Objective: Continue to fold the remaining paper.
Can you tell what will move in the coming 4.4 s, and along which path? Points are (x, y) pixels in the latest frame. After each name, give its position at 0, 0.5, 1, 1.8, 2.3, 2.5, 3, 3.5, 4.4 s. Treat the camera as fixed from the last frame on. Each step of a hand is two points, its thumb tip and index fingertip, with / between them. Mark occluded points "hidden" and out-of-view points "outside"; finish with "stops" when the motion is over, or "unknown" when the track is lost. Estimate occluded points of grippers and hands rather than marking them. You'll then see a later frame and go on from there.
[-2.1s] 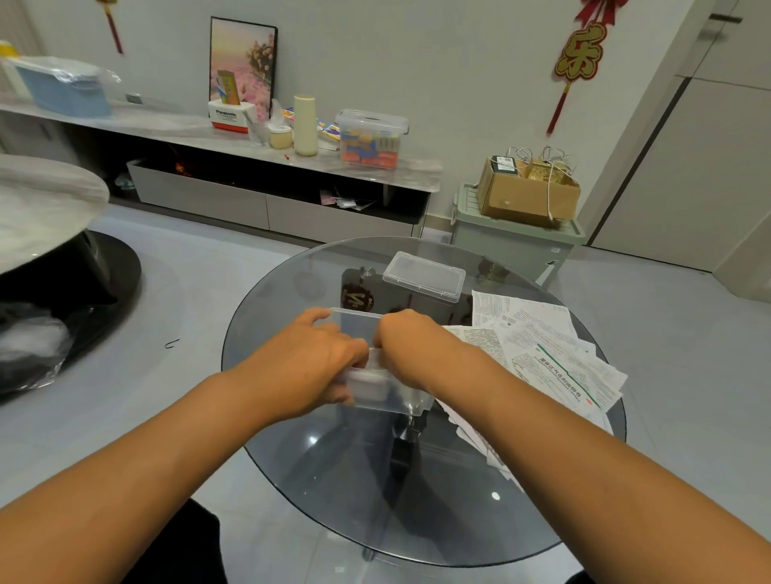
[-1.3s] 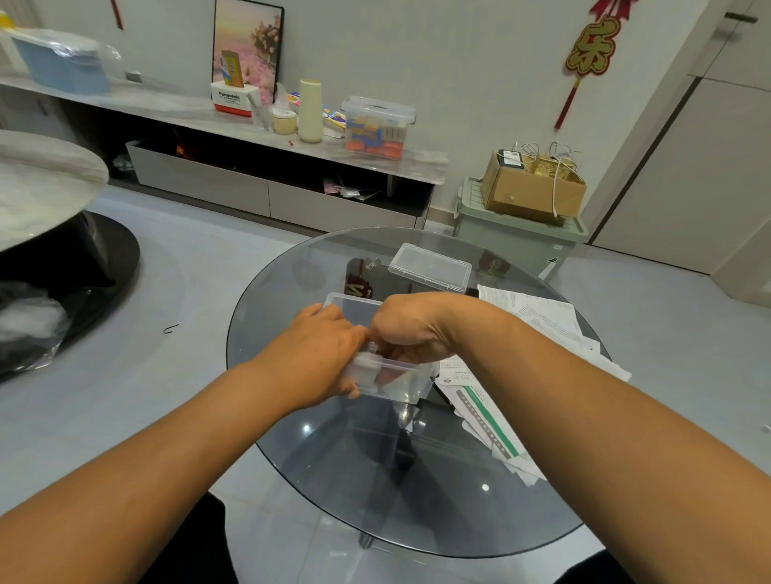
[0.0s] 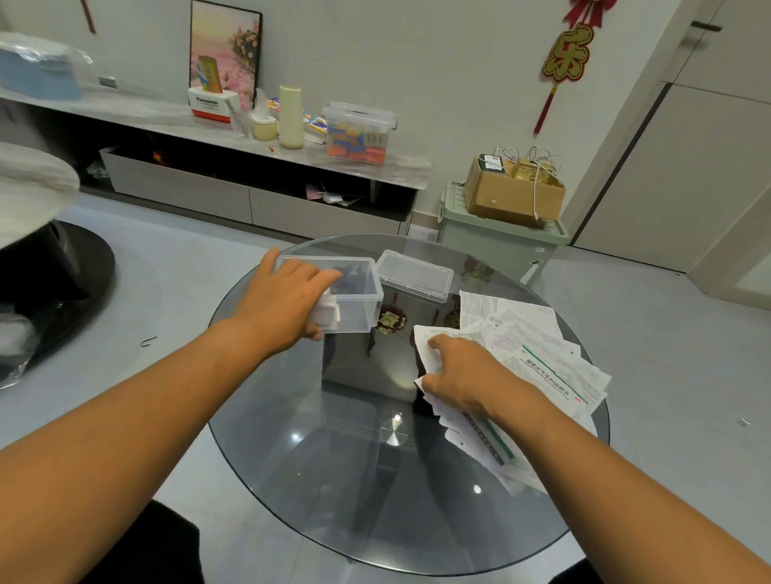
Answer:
small white leaflet: (436, 347) (436, 360) (406, 378) (381, 377) (382, 369) (362, 363) (337, 349) stops
leaflet with green header stripe: (552, 371) (552, 371) (552, 371) (552, 371) (552, 371) (552, 371) (545, 381) (541, 411) (468, 379)
left hand: (326, 335)/(337, 273) (403, 413)/(417, 342) (376, 398)/(362, 394) (375, 382)/(384, 334) (396, 389)/(416, 365) (345, 363)/(373, 337) (386, 369)/(391, 339) (492, 402)/(481, 364) (387, 403)/(421, 389)
right hand: (423, 377)/(429, 347) (431, 383)/(428, 404) (438, 394)/(437, 384) (403, 371)/(396, 381) (448, 369)/(424, 361) (475, 364)/(473, 344) (492, 379)/(488, 355) (511, 376)/(490, 351) (460, 404)/(451, 398)

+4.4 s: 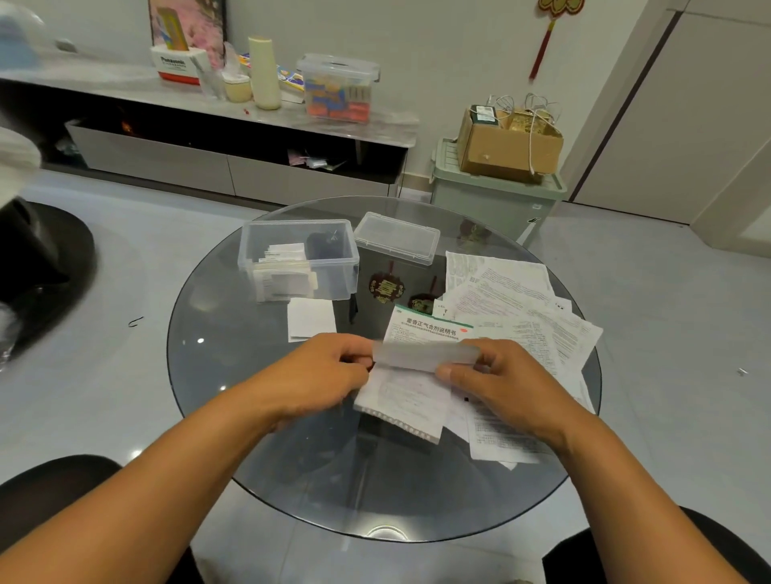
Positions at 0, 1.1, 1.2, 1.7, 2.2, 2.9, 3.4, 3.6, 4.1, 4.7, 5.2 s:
leaflet with green header stripe: (424, 343) (426, 355) (432, 352) (428, 352) (422, 338) (404, 372) (407, 370) (404, 356) (466, 288) (450, 314) (422, 368)
leaflet with round green logo: hidden hidden hidden hidden hidden hidden hidden hidden (396, 329) (413, 288) (414, 296)
narrow leaflet with patterned edge: (404, 407) (404, 407) (404, 407) (404, 407) (404, 407) (404, 407) (404, 407) (404, 407) (404, 390) (436, 355) (407, 333)
left hand: (365, 372)/(400, 356) (415, 382)/(418, 343) (413, 375)/(417, 352) (407, 361)/(413, 314) (415, 362)/(418, 318) (407, 416)/(401, 331) (398, 399)/(401, 322) (389, 370)/(407, 315) (387, 354)/(397, 333) (454, 355)/(440, 296) (394, 366)/(392, 368)
right hand: (441, 369)/(432, 364) (441, 396)/(437, 321) (446, 376)/(440, 331) (423, 358)/(451, 360) (425, 366)/(433, 355) (423, 391)/(418, 382) (417, 402)/(415, 367) (433, 373)/(425, 365) (485, 314)/(483, 309) (477, 340)/(473, 329) (410, 375)/(407, 344)

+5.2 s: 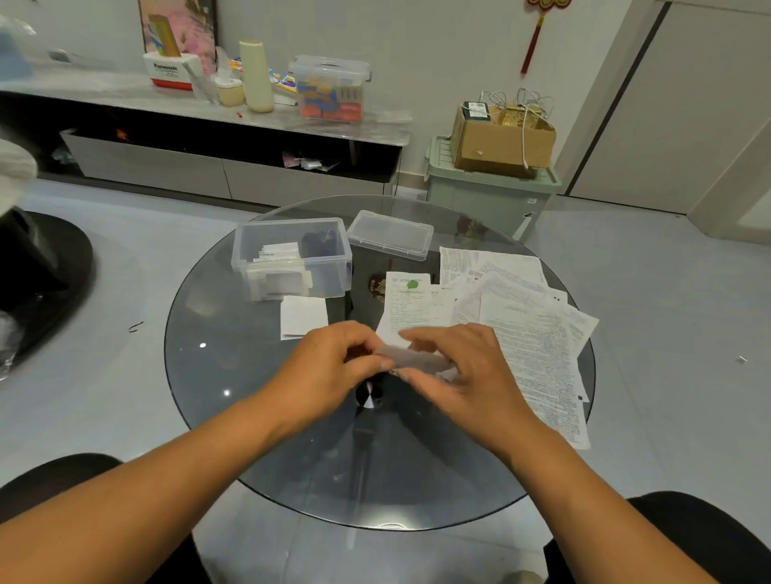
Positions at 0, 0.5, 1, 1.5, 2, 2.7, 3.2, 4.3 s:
leaflet with green header stripe: (412, 359) (380, 345) (356, 373) (333, 359) (270, 346) (245, 338) stops
leaflet with round green logo: (408, 293) (408, 293) (408, 293) (408, 293) (409, 301) (381, 359) (385, 372) (383, 376)
left hand: (389, 360)/(386, 362) (374, 351)/(359, 313) (369, 350)/(377, 346) (340, 339)/(345, 342) (355, 363)/(341, 333) (329, 351)/(356, 297) (370, 379)/(381, 305) (383, 391)/(379, 375)
right hand: (404, 368)/(400, 338) (388, 364)/(403, 307) (384, 370)/(378, 331) (394, 344)/(386, 348) (399, 336)/(421, 294) (393, 383)/(393, 386) (391, 373)/(400, 307) (406, 366)/(395, 369)

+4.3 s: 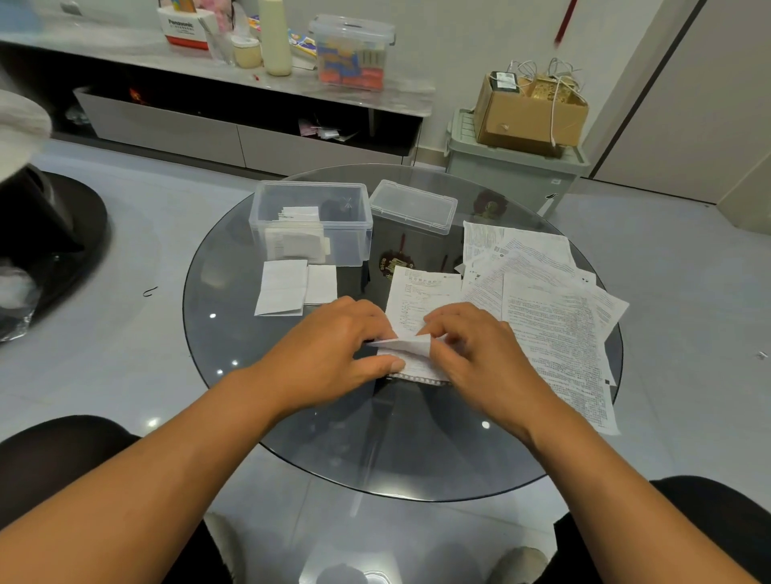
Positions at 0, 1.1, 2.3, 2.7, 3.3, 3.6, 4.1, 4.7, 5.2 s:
leaflet with round green logo: (406, 347) (371, 343) (315, 303) stops
narrow leaflet with patterned edge: (422, 315) (421, 326) (421, 344) (422, 327) (423, 324) (406, 334) (411, 333) (407, 332) (420, 327)
left hand: (404, 362)/(400, 347) (375, 323)/(365, 324) (403, 361)/(406, 341) (410, 353)/(404, 285) (424, 373)/(413, 322) (420, 369)/(414, 297) (404, 334)/(402, 343) (404, 334)/(409, 302) (444, 379)/(436, 329)
right hand: (429, 339)/(417, 341) (409, 385)/(418, 317) (428, 348)/(433, 359) (428, 355)/(444, 288) (461, 327)/(448, 276) (437, 348)/(418, 290) (417, 351)/(416, 325) (417, 330)/(426, 330) (440, 335)/(437, 317)

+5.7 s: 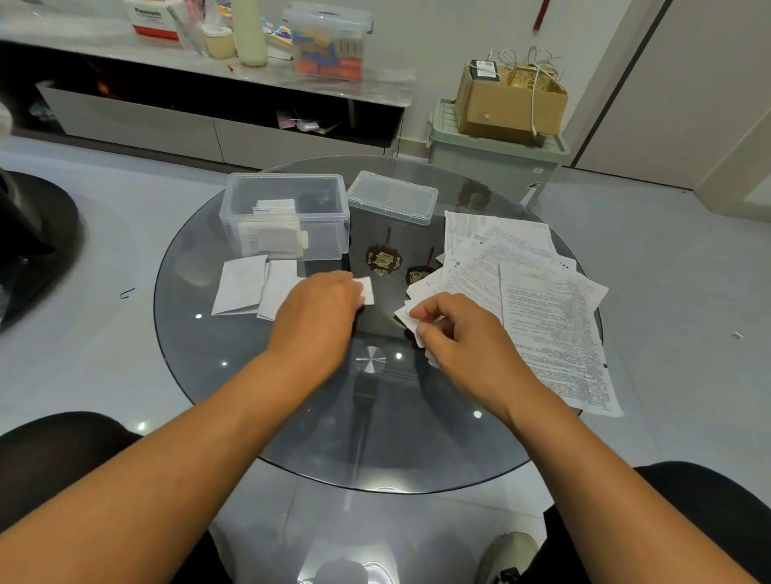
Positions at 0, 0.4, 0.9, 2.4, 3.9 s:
narrow leaflet with patterned edge: (359, 291) (338, 269) stops
large densely printed leaflet: (557, 340) (557, 340) (582, 333) (461, 329) (430, 341)
left hand: (353, 294)/(342, 312) (376, 298)/(390, 276) (475, 359)/(488, 315) (410, 345)/(402, 256) (405, 353)/(403, 310)
right hand: (423, 323)/(411, 316) (452, 308)/(445, 290) (509, 358)/(507, 307) (441, 333)/(497, 266) (415, 337)/(432, 309)

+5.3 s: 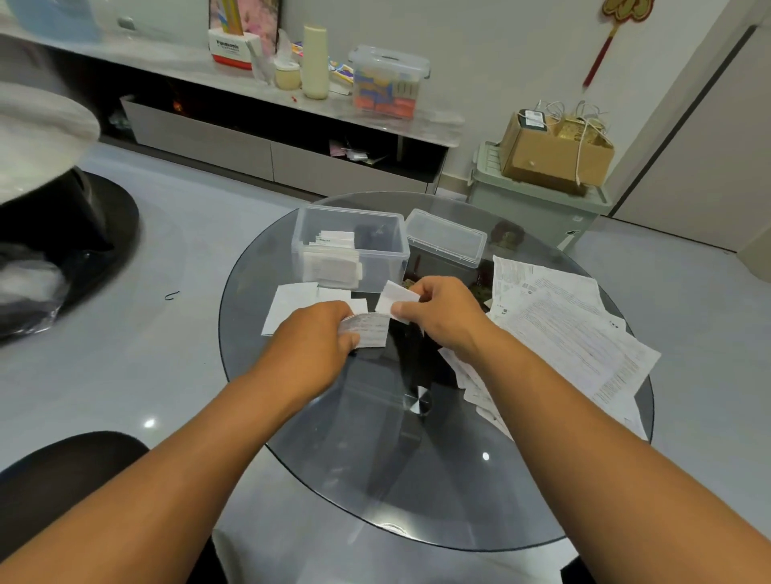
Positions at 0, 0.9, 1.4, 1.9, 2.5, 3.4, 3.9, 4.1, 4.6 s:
small white leaflet: (334, 295) (334, 295) (334, 295) (334, 295) (334, 295) (327, 311) (338, 315) (339, 318) (341, 310)
leaflet with green header stripe: (289, 307) (289, 307) (298, 306) (319, 286) (315, 288) (380, 331) (404, 296) (385, 297) (380, 297)
narrow leaflet with patterned edge: (396, 301) (389, 332) (389, 316) (387, 313) (393, 291) (380, 334) (404, 309) (386, 312) (380, 312)
large densely printed leaflet: (365, 330) (378, 339) (390, 322) (389, 323) (395, 305) (379, 338) (402, 319) (386, 322) (379, 322)
left hand: (354, 331)/(350, 336) (367, 334)/(376, 325) (300, 319)/(277, 302) (296, 287)/(306, 277) (270, 283)/(299, 284) (352, 322)/(332, 289) (355, 334)/(336, 290) (350, 331)/(339, 284) (349, 320)/(343, 295)
right hand: (392, 305)/(403, 305) (392, 338)/(388, 329) (390, 319)/(388, 321) (385, 310)/(379, 316) (396, 286)/(387, 289) (391, 337)/(382, 325) (395, 288)/(389, 289) (375, 289)/(372, 291) (371, 288)/(364, 286)

